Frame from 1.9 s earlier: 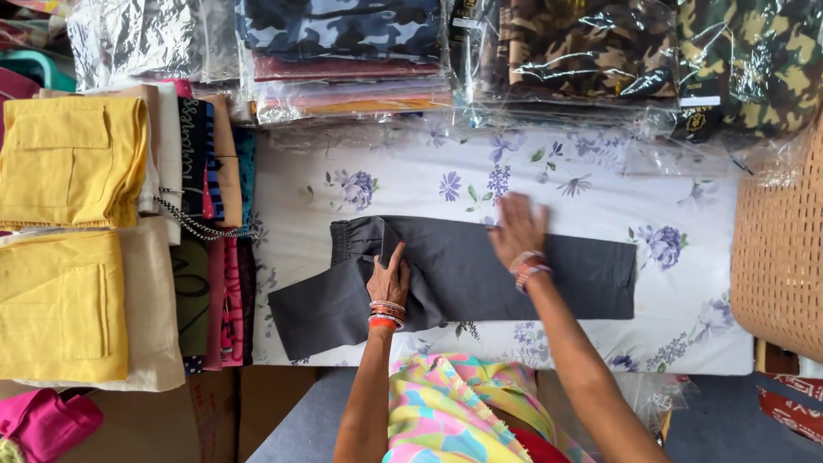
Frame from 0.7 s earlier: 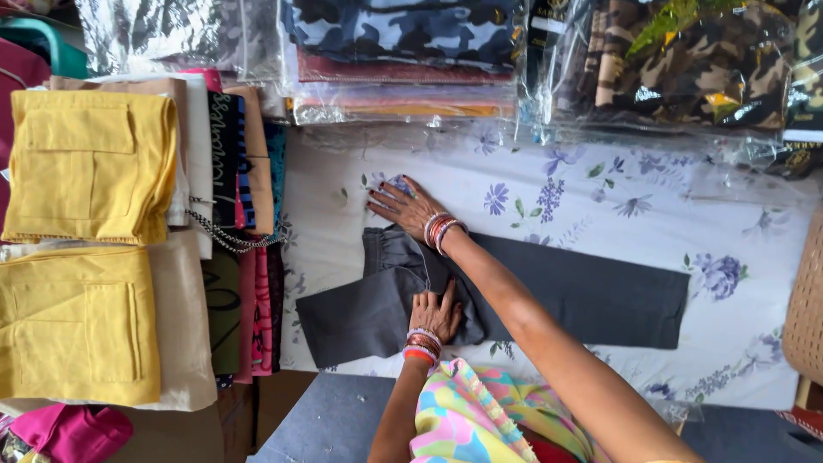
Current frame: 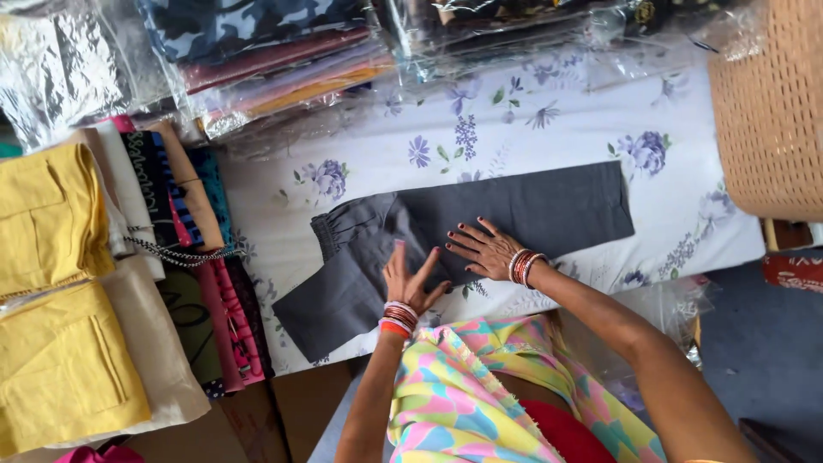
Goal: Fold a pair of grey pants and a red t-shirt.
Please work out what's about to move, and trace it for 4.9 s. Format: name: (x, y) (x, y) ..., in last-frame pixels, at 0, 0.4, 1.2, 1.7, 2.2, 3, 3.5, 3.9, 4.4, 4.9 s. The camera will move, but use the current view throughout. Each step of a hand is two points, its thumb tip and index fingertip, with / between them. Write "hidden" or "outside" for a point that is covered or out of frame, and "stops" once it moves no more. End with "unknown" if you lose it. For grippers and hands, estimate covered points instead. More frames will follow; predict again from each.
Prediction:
grey cargo pants: (444, 231) (457, 221) (465, 226) (465, 226) (465, 226) (449, 234) (476, 222) (460, 228) (455, 226) (460, 219)
left hand: (448, 283)/(435, 248) (420, 259)/(425, 248) (436, 243)/(437, 230) (425, 255)/(406, 227) (357, 262)/(333, 248) (317, 296)/(293, 297) (476, 246)/(481, 231) (356, 281)/(347, 262) (350, 285)/(342, 264) (338, 289)/(335, 261)
right hand: (468, 268)/(449, 245) (464, 277)/(440, 258) (412, 325)/(406, 323) (494, 226)/(504, 191) (583, 175)/(613, 145) (533, 205)/(537, 190) (563, 205)/(517, 207) (519, 203)/(520, 210) (599, 188)/(602, 187) (606, 210)/(619, 193)

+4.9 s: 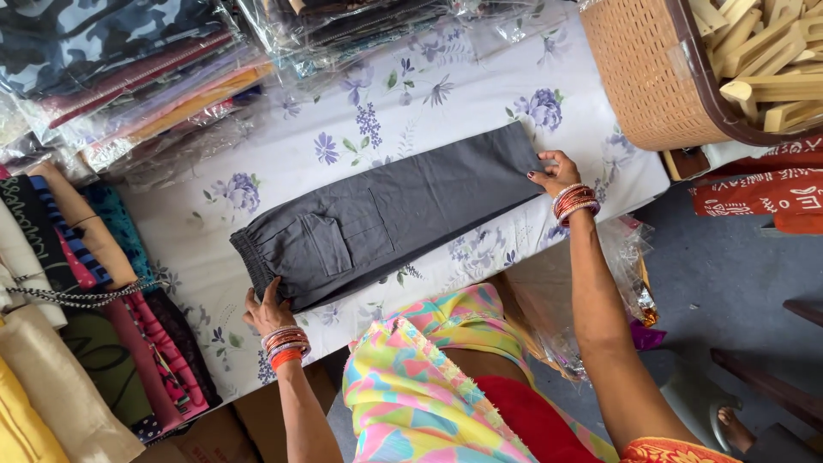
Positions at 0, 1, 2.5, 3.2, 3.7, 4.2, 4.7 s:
grey cargo pants: (390, 212) (389, 214) (389, 214) (389, 214) (392, 213) (388, 214) (367, 221)
left hand: (286, 307)/(276, 280) (389, 267)/(371, 230) (306, 226)/(279, 208) (358, 219)/(343, 197) (358, 214)/(338, 205) (368, 220)/(360, 206) (414, 206)/(435, 202)
right hand: (530, 175)/(539, 156) (398, 236)/(395, 198) (494, 151)/(515, 115) (512, 174)/(539, 150) (512, 165)/(540, 146) (506, 160)/(514, 152) (458, 172)/(457, 150)

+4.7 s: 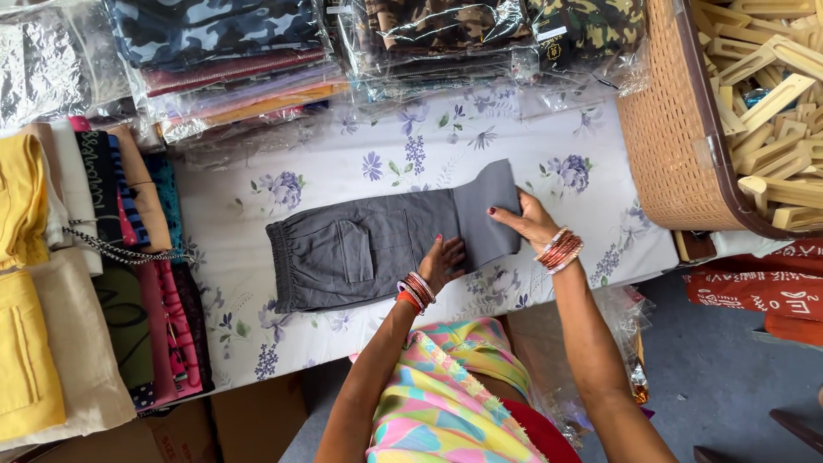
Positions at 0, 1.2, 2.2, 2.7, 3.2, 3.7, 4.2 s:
grey cargo pants: (396, 242) (370, 249) (370, 249) (371, 257) (367, 258) (365, 245) (365, 245)
left hand: (440, 236)/(458, 238) (414, 260)/(406, 243) (379, 254)/(366, 237) (350, 233)/(352, 222) (352, 230)/(357, 216) (333, 226)/(333, 220) (374, 233)/(360, 215)
right hand: (491, 213)/(492, 193) (428, 232)/(431, 202) (426, 222)/(431, 190) (381, 231)/(352, 217) (383, 236)/(370, 230) (365, 257)/(354, 233) (368, 291)/(358, 269)

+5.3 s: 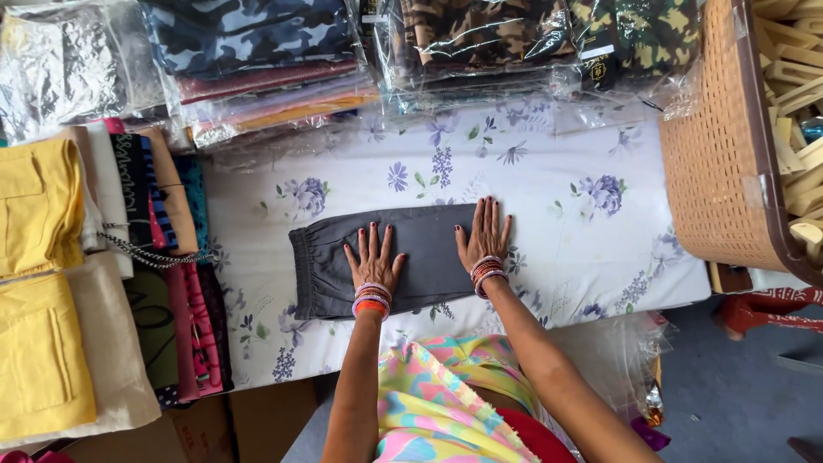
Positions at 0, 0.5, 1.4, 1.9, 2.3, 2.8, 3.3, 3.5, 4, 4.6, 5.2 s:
grey cargo pants: (399, 257) (399, 257) (478, 267) (444, 265) (437, 274) (440, 278) (447, 266) stops
left hand: (403, 254)/(387, 227) (417, 267)/(394, 243) (508, 314)/(478, 264) (516, 311)/(500, 288) (479, 334)/(481, 322) (378, 284)/(376, 283) (400, 255)/(391, 247) (400, 255)/(389, 246) (451, 278)/(434, 239) (449, 275)/(424, 232) (458, 288)/(440, 246)
right hand: (459, 227)/(484, 197) (462, 257)/(485, 234) (547, 237)/(549, 226) (438, 280)/(438, 260) (412, 292)/(407, 274) (467, 263)/(462, 239) (466, 217)/(465, 205) (467, 218)/(463, 203) (443, 254)/(456, 217) (442, 252)/(457, 212) (472, 325)/(465, 295)

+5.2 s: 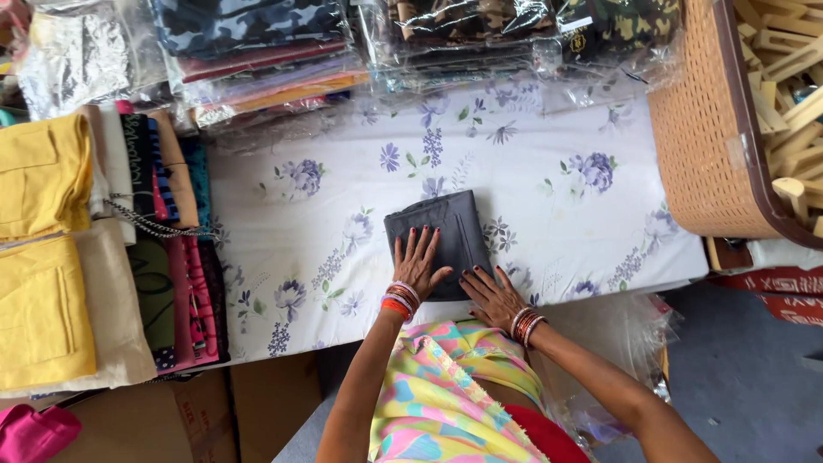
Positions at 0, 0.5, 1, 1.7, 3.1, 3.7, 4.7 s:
grey cargo pants: (438, 244) (438, 244) (439, 260) (467, 257) (51, 331) (33, 320) (23, 339)
left hand: (452, 270)/(436, 230) (437, 262)/(425, 229) (417, 264)/(400, 236) (440, 259)/(427, 254) (23, 355)/(0, 333) (76, 325)/(20, 317) outside
right hand: (468, 309)/(462, 280) (453, 236)/(459, 201) (452, 243)/(461, 210) (485, 261)/(488, 225) (114, 334)/(82, 311) (160, 325)/(118, 311) (349, 262)/(334, 242)

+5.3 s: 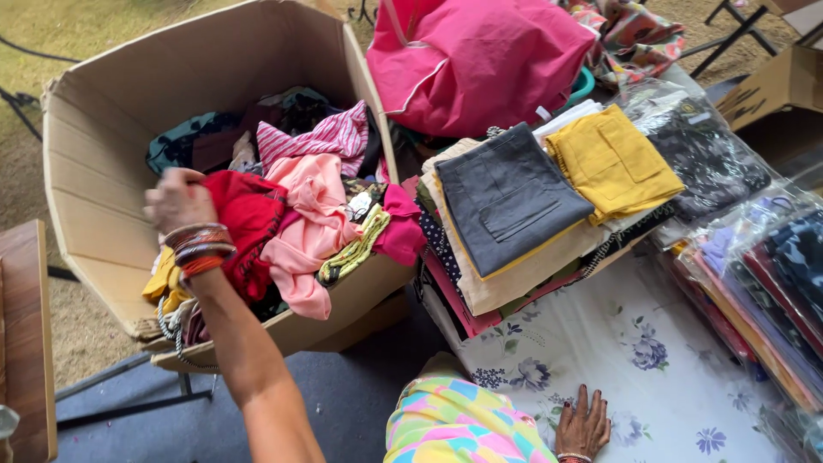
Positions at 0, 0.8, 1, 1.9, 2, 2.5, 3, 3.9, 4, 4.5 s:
red t-shirt: (247, 225) outside outside outside outside outside outside outside outside outside
right hand: (568, 403)/(586, 384) (580, 411)/(592, 384) outside/(667, 443) outside outside outside outside outside outside outside

